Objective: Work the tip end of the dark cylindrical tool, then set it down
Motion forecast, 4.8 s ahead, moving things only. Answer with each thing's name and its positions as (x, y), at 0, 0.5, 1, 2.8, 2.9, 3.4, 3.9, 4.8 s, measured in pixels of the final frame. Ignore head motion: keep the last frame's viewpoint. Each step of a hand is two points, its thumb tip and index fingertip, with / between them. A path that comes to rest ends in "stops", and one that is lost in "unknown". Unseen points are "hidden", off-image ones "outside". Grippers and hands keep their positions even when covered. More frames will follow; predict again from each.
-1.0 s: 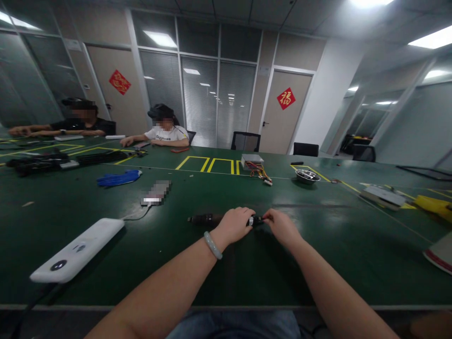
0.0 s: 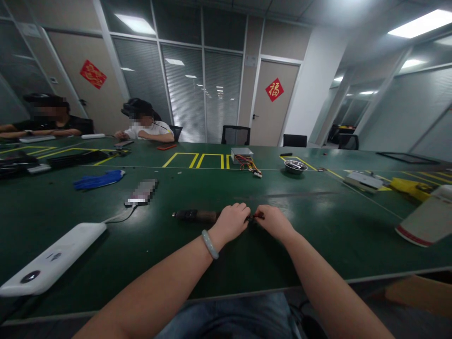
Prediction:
dark corded electric screwdriver: (212, 217) (211, 217) (210, 217) hidden (305, 209) stops

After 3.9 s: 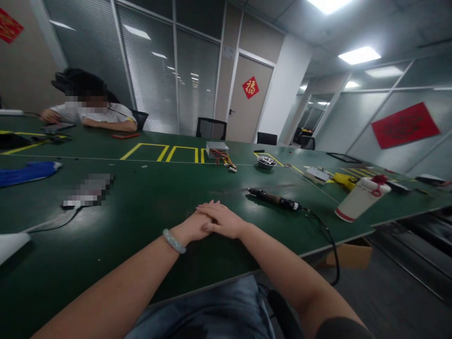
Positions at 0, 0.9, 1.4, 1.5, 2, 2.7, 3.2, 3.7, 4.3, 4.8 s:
dark corded electric screwdriver: (274, 200) (275, 200) (224, 206) (200, 210) (191, 211) (184, 212) stops
left hand: (220, 224)/(225, 209) (223, 223)/(225, 207) (227, 209)/(228, 189) (225, 206)/(227, 188) (228, 212)/(230, 202) (219, 217)/(220, 212) stops
right hand: (205, 227)/(199, 208) (276, 205)/(280, 199) (226, 213)/(229, 204) (214, 215)/(214, 205) (243, 221)/(245, 217) (234, 207)/(234, 208) (231, 213)/(231, 212) (230, 214)/(229, 213) stops

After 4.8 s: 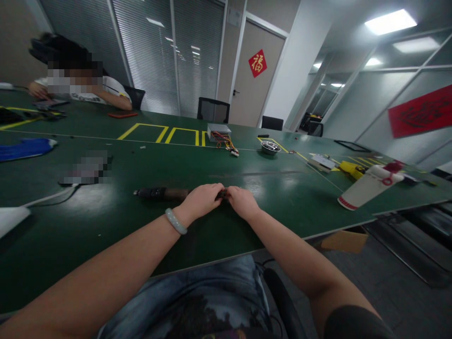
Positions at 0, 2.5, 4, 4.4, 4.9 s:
dark corded electric screwdriver: (179, 194) (303, 186) (190, 196) (149, 192) (155, 194)
right hand: (229, 196)/(226, 195) (206, 207)/(201, 190) (214, 199)/(216, 186) (206, 196)/(209, 182) (228, 207)/(229, 205)

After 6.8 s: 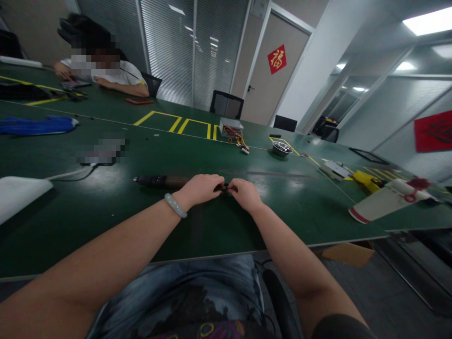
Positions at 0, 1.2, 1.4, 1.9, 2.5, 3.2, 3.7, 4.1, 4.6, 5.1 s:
dark corded electric screwdriver: (181, 183) (179, 182) (179, 182) (178, 182) (239, 182) (269, 185) (294, 188) stops
left hand: (222, 191)/(222, 188) (221, 189)/(221, 181) (221, 188)/(222, 180) (221, 188)/(223, 178) (225, 192)/(227, 174) (228, 202)/(229, 186) (224, 202)/(231, 185) (224, 203)/(231, 186) (226, 201)/(229, 182) unknown
right hand: (230, 191)/(229, 190) (228, 188)/(226, 187) (229, 187)/(226, 186) (227, 185)/(225, 182) (273, 188)/(273, 188) unknown

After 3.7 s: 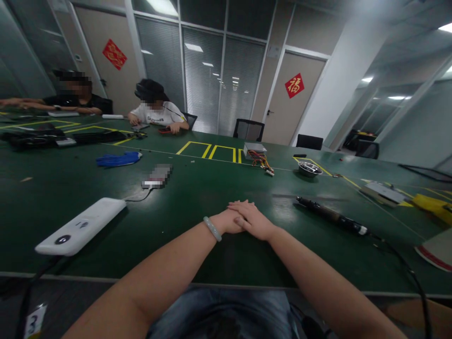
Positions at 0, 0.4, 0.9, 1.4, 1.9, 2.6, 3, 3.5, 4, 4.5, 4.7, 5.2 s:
dark corded electric screwdriver: (332, 216) (332, 216) (332, 216) (334, 216) (259, 205) (234, 205) (222, 204) stops
right hand: (238, 218)/(232, 206) (238, 221)/(231, 208) (313, 192)/(318, 185) (352, 209)/(352, 217) (276, 203)/(271, 198) (275, 228)/(278, 221) (285, 226)/(275, 219) (278, 196)/(275, 193) (274, 218)/(269, 212) (272, 220)/(275, 221) (265, 211)/(266, 212) (264, 213)/(264, 213)

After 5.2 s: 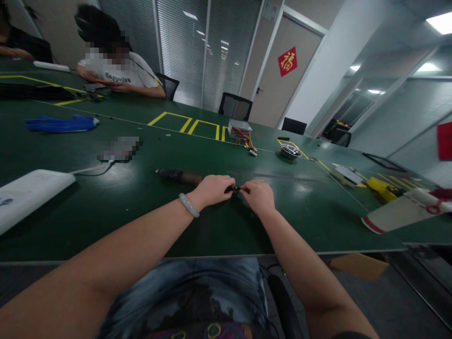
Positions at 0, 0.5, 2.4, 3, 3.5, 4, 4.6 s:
dark corded electric screwdriver: (196, 181) (196, 181) (321, 198) (320, 195) (320, 195) (319, 196) (316, 196)
right hand: (242, 191)/(243, 191) (239, 192)/(241, 193) (331, 203)/(343, 196) (211, 202)/(206, 184) (230, 190)/(225, 175) (331, 194)/(331, 196) (323, 192)/(322, 195)

